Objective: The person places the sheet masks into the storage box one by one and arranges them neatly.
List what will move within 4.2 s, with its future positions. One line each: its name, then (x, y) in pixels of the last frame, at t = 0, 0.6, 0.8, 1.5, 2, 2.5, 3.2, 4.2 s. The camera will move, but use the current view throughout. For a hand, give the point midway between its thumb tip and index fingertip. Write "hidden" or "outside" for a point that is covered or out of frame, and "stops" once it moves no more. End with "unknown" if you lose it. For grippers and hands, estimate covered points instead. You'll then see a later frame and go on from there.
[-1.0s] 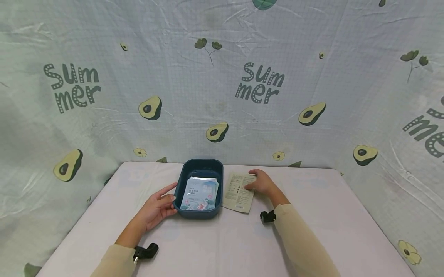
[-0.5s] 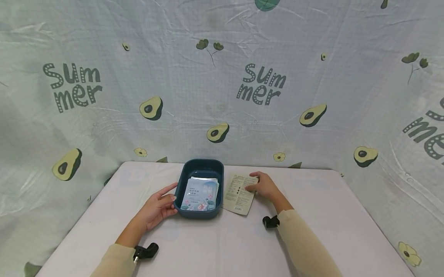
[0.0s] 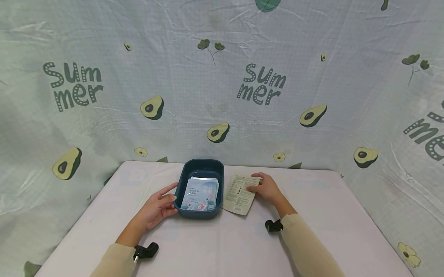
beige sheet mask packet: (241, 194) (243, 197) (243, 199) (243, 200) (241, 198) (231, 194) (214, 185) (204, 186)
right hand: (246, 182) (248, 183) (248, 184) (248, 185) (246, 182) (236, 177) (222, 170) (209, 168)

